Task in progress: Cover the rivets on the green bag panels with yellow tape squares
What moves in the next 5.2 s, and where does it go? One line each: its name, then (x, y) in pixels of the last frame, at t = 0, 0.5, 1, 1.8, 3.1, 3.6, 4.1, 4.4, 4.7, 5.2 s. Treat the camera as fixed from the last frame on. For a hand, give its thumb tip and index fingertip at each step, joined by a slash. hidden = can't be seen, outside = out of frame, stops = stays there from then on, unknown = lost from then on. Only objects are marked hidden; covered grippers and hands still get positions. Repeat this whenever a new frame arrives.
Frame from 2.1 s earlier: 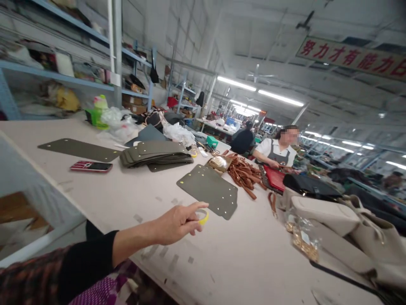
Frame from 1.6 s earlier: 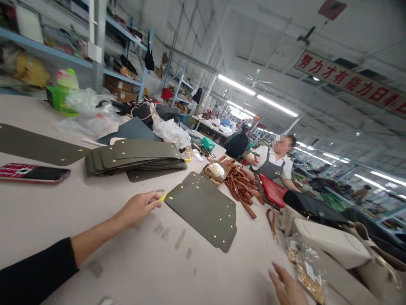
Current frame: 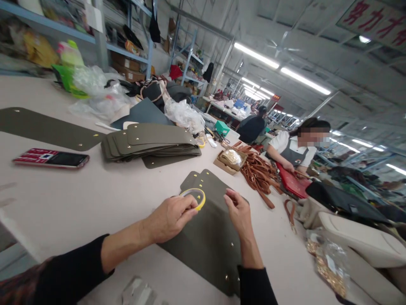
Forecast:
yellow tape roll: (192, 200) (207, 246) (204, 264) (208, 252) (211, 254) (211, 265) (209, 254) (207, 254) stops
left hand: (196, 211)/(194, 215) (215, 270)/(211, 271) (210, 290)/(214, 295) (215, 284)/(214, 286) (218, 278)/(224, 278) (220, 288)/(232, 266) (220, 281)/(219, 287) (215, 283)/(215, 288) (214, 289)/(214, 291) (213, 290)/(214, 292)
right hand: (224, 198)/(224, 193) (227, 275)/(218, 266) (228, 301)/(221, 301) (232, 277)/(228, 284) (232, 282)/(230, 295) (233, 298)/(224, 290) (230, 281)/(226, 285) (236, 257)/(234, 260) (232, 251)/(230, 257) (236, 257)/(231, 258)

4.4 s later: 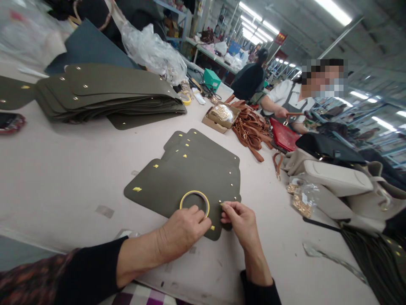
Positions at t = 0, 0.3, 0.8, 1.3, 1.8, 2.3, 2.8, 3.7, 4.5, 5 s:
yellow tape roll: (195, 205) (195, 205) (195, 205) (196, 203) (194, 212) (194, 221) (194, 210) (186, 192) (181, 175) (115, 171)
olive green bag panel: (168, 195) (168, 195) (168, 195) (168, 195) (168, 195) (168, 195) (168, 195) (168, 195) (168, 229) (161, 227)
olive green bag panel: hidden hidden hidden hidden hidden hidden (203, 192) (203, 192) (205, 202) (201, 205)
left hand: (203, 225)/(203, 229) (203, 229)/(202, 230) (202, 230)/(202, 231) (203, 222)/(205, 224) (205, 230)/(215, 214) (204, 238)/(202, 246) (201, 232)/(201, 236) (193, 208)/(195, 213) (183, 199)/(194, 187) (135, 197)/(138, 175)
right hand: (223, 204)/(222, 206) (220, 199)/(218, 204) (223, 204)/(219, 205) (222, 204)/(217, 210) (215, 232)/(207, 229) (214, 244)/(209, 245) (228, 234)/(226, 237) (232, 241)/(224, 239) (229, 232)/(237, 217) (229, 231)/(233, 211)

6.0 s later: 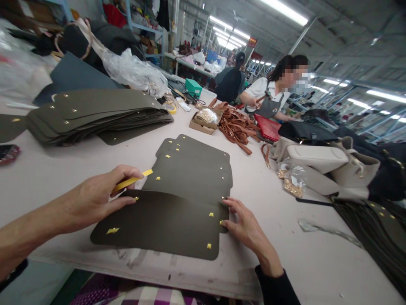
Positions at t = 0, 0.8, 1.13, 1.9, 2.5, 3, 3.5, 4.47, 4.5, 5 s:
yellow tape roll: (126, 183) (125, 182) (166, 192) (178, 198) (193, 199) (191, 198) (192, 199) (195, 202) stops
olive green bag panel: (157, 224) (177, 222) (180, 241) (179, 247) stops
olive green bag panel: (193, 202) (186, 194) (193, 211) hidden hidden hidden hidden hidden hidden hidden
left hand: (135, 196)/(138, 179) (132, 191)/(130, 177) (170, 204)/(177, 201) (186, 216)/(193, 216) (204, 213)/(203, 217) (201, 217)/(201, 217) (200, 216)/(201, 218) (205, 214)/(213, 197) (205, 214)/(213, 198) (205, 213)/(207, 217)
right hand: (228, 221)/(222, 203) (225, 215)/(221, 208) (225, 211)/(220, 208) (199, 217)/(193, 220) (221, 195)/(221, 198) (219, 192)/(218, 193) (219, 193)/(216, 196) (215, 214)/(209, 209) (214, 214)/(208, 211) (216, 216)/(210, 216)

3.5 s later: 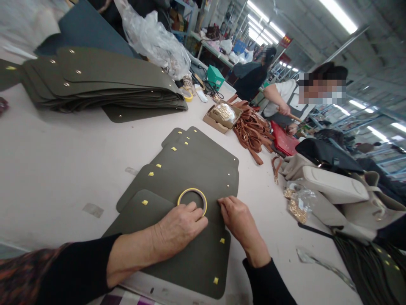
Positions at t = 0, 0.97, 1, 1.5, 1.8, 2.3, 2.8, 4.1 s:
yellow tape roll: (192, 203) (198, 212) (198, 213) (198, 210) (203, 210) (195, 205) (195, 204) (198, 199)
olive green bag panel: (167, 187) (167, 187) (167, 187) (167, 187) (167, 187) (167, 187) (166, 192) (161, 193)
left hand: (198, 225)/(199, 227) (207, 229)/(220, 212) (207, 229)/(220, 213) (207, 227)/(207, 232) (209, 229)/(208, 234) (201, 227)/(201, 231) (202, 226)/(201, 230) (203, 217)/(204, 220)
right hand: (223, 203)/(218, 205) (219, 232)/(213, 225) (218, 233)/(212, 227) (220, 235)/(213, 233) (228, 216)/(225, 218) (223, 209)/(220, 213) (232, 209)/(231, 201) (225, 213)/(220, 218)

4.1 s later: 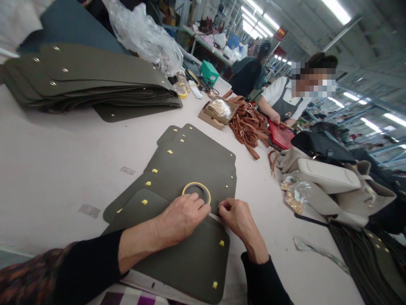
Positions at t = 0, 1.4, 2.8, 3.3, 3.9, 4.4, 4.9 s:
yellow tape roll: (196, 196) (208, 190) (199, 189) (201, 184) (209, 192) (214, 185) (202, 177)
left hand: (201, 213)/(202, 215) (216, 208)/(215, 213) (206, 206)/(206, 209) (208, 198)/(212, 201) (215, 206)/(220, 205) (220, 198)/(219, 202) (208, 191)/(209, 193)
right hand: (223, 208)/(219, 213) (224, 208)/(222, 210) (225, 198)/(221, 198) (222, 206)/(219, 209) (225, 209)/(219, 210) (236, 198)/(233, 201) (229, 201)/(227, 205)

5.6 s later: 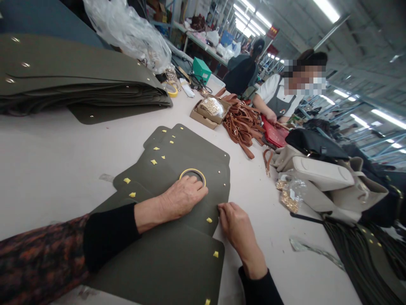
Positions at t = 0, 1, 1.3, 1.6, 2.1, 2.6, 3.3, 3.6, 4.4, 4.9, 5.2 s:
yellow tape roll: (192, 180) (203, 189) (200, 186) (196, 183) (195, 181) (194, 179) (192, 181) (193, 178) (196, 183) (191, 173) (191, 173)
left hand: (202, 195)/(200, 196) (207, 201)/(215, 196) unknown
right hand: (223, 208)/(217, 208) (216, 204)/(209, 205) (217, 204)/(210, 201) (214, 197)/(210, 196) (224, 192)/(223, 196) (223, 193)/(225, 187) (221, 191)/(218, 195) (217, 208)/(216, 215) (213, 200)/(207, 199) (221, 182)/(219, 185) (218, 179)/(216, 184)

